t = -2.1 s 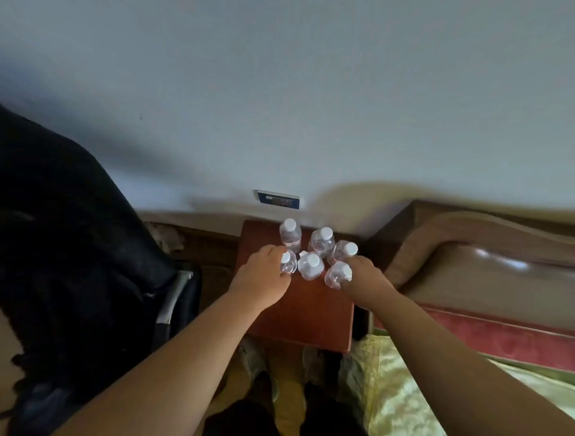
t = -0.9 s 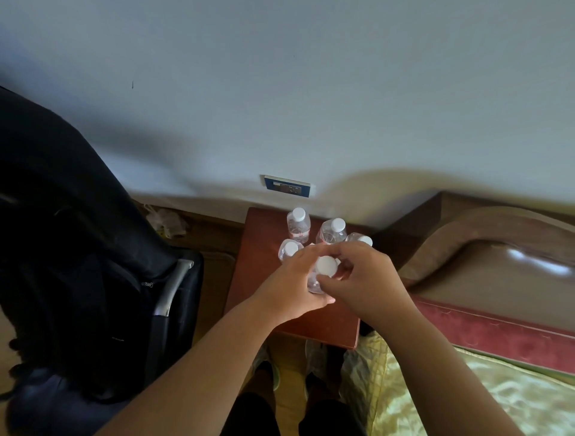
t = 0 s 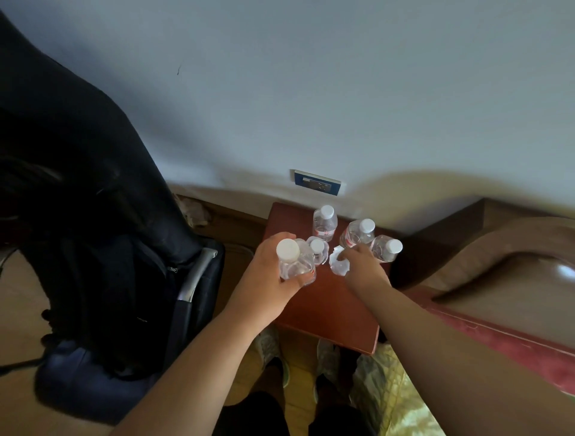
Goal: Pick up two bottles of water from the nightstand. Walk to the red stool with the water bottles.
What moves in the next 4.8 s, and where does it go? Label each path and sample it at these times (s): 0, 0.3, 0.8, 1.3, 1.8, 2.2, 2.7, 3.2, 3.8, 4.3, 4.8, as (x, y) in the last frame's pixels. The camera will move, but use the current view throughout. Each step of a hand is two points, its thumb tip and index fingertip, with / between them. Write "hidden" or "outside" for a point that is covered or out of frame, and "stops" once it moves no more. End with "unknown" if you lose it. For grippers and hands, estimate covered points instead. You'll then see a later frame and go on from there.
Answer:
clear water bottle with white cap: (295, 261) (290, 256) (329, 269) outside hidden hidden hidden hidden hidden hidden hidden
cloudy water bottle with white cap: (340, 261) (348, 274) (412, 287) hidden hidden hidden hidden hidden hidden hidden hidden
left hand: (311, 275)/(296, 237) (308, 273)/(290, 232) (364, 306)/(332, 225) outside/(311, 301) unknown
right hand: (351, 278)/(339, 261) (350, 283)/(351, 264) (442, 262)/(442, 251) unknown

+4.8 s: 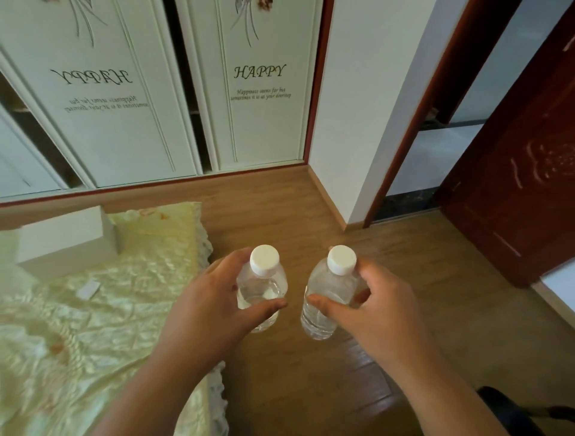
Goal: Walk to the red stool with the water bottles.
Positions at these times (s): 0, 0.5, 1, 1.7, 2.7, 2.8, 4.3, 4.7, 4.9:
clear water bottle with white cap: (262, 286) (255, 222) (282, 151) (234, 105) (201, 75) (204, 68) (172, 41) (148, 34) (142, 33)
cloudy water bottle with white cap: (330, 291) (311, 216) (323, 149) (271, 108) (230, 75) (232, 68) (191, 37) (164, 24) (155, 26)
left hand: (289, 307)/(265, 254) (278, 233)/(253, 198) (302, 157)/(277, 136) (248, 109)/(232, 95) (213, 78)/(198, 66) (216, 71)/(201, 60) (181, 42)/(169, 36) (159, 35)/(140, 29) (154, 34)/(134, 30)
right hand: (309, 304)/(332, 263) (297, 227)/(312, 199) (313, 153)/(318, 134) (261, 110)/(272, 101) (223, 78)/(231, 69) (226, 71)/(232, 62) (186, 40)/(189, 32) (162, 25)/(160, 23) (155, 30)/(147, 22)

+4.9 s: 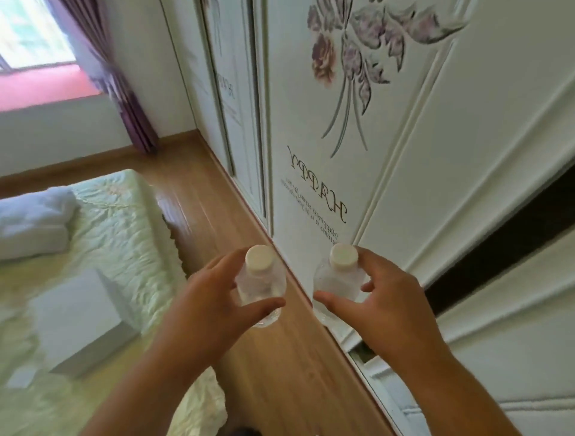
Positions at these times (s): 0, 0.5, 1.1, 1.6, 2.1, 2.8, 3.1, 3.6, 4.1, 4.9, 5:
clear water bottle with white cap: (261, 283) (229, 238) (147, 150) (136, 110) (141, 83) (112, 47) (98, 48) (93, 28) (108, 19) (79, 2) (70, 4)
cloudy water bottle with white cap: (337, 283) (283, 228) (197, 147) (177, 101) (173, 74) (138, 46) (128, 46) (116, 29) (131, 16) (97, 2) (89, 3)
left hand: (287, 313)/(267, 253) (253, 251)/(229, 214) (166, 157)/(150, 134) (154, 113)/(134, 98) (156, 85)/(136, 74) (124, 53)/(111, 40) (109, 51)/(97, 41) (103, 30)/(90, 23) (117, 21)/(106, 15) (88, 5)/outside (78, 5)/outside
right hand: (313, 300)/(333, 254) (268, 240)/(278, 205) (185, 156)/(197, 136) (170, 105)/(175, 93) (167, 75)/(169, 69) (132, 48)/(139, 41) (122, 48)/(127, 42) (111, 31)/(113, 24) (126, 19)/(128, 11) (93, 5)/outside (85, 5)/outside

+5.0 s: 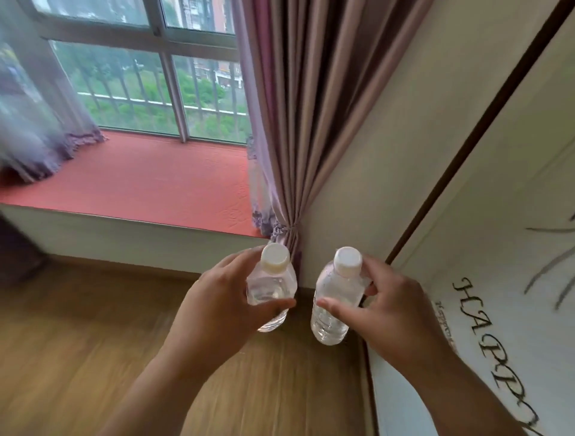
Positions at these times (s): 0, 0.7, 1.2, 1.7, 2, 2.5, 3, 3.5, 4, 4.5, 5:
clear water bottle with white cap: (271, 285) (126, 219) (141, 225) (120, 187) (25, 188) outside outside outside outside outside outside
cloudy water bottle with white cap: (338, 294) (175, 193) (171, 194) (155, 163) (68, 163) outside outside outside outside outside outside
left hand: (295, 307)/(274, 252) (159, 239)/(105, 219) (169, 237)/(113, 231) (149, 199)/(107, 191) (68, 199)/(22, 194) outside outside outside outside outside outside
right hand: (319, 311)/(338, 268) (171, 224)/(153, 191) (165, 216)/(143, 193) (154, 181)/(144, 163) (73, 185)/(66, 163) outside outside outside outside outside outside

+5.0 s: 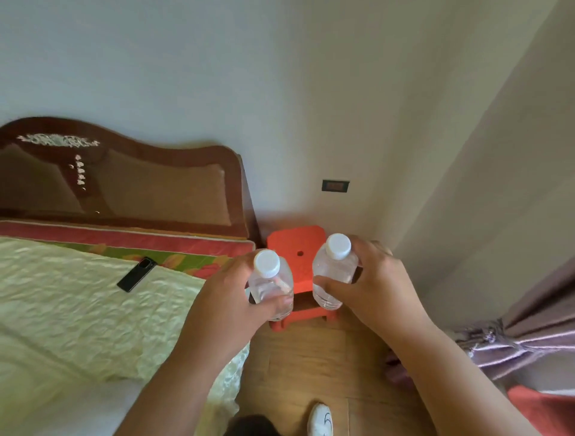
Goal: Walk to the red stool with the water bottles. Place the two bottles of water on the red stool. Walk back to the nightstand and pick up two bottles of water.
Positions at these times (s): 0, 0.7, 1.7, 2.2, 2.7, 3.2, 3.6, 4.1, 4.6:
clear water bottle with white cap: (270, 284) (267, 193) (275, 201) (282, 219) (283, 225) (281, 215) (280, 222) (280, 222) hidden
cloudy water bottle with white cap: (333, 271) (313, 199) (300, 206) (295, 220) (294, 223) (293, 213) (294, 217) (294, 217) hidden
left hand: (294, 302)/(277, 269) (274, 194)/(273, 166) (278, 197)/(279, 188) (285, 214)/(283, 203) (283, 221)/(285, 210) (285, 206)/(280, 195) (297, 134)/(297, 130) (370, 69)/(372, 59) outside
right hand: (319, 284)/(332, 246) (297, 192)/(308, 172) (294, 200)/(295, 187) (294, 214)/(292, 205) (293, 216)/(292, 209) (293, 203)/(297, 190) (310, 138)/(324, 129) (386, 83)/(426, 70) outside

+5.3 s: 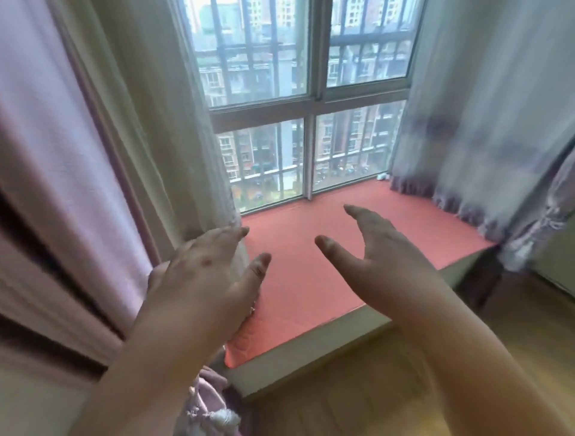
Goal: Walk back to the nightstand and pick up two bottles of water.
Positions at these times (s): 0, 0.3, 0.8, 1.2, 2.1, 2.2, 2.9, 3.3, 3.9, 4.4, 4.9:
left hand: (268, 249)/(250, 219) (361, 270)/(348, 236) outside outside outside outside outside outside outside outside outside
right hand: (320, 234)/(345, 197) (420, 285)/(453, 254) outside outside outside outside outside outside outside outside outside

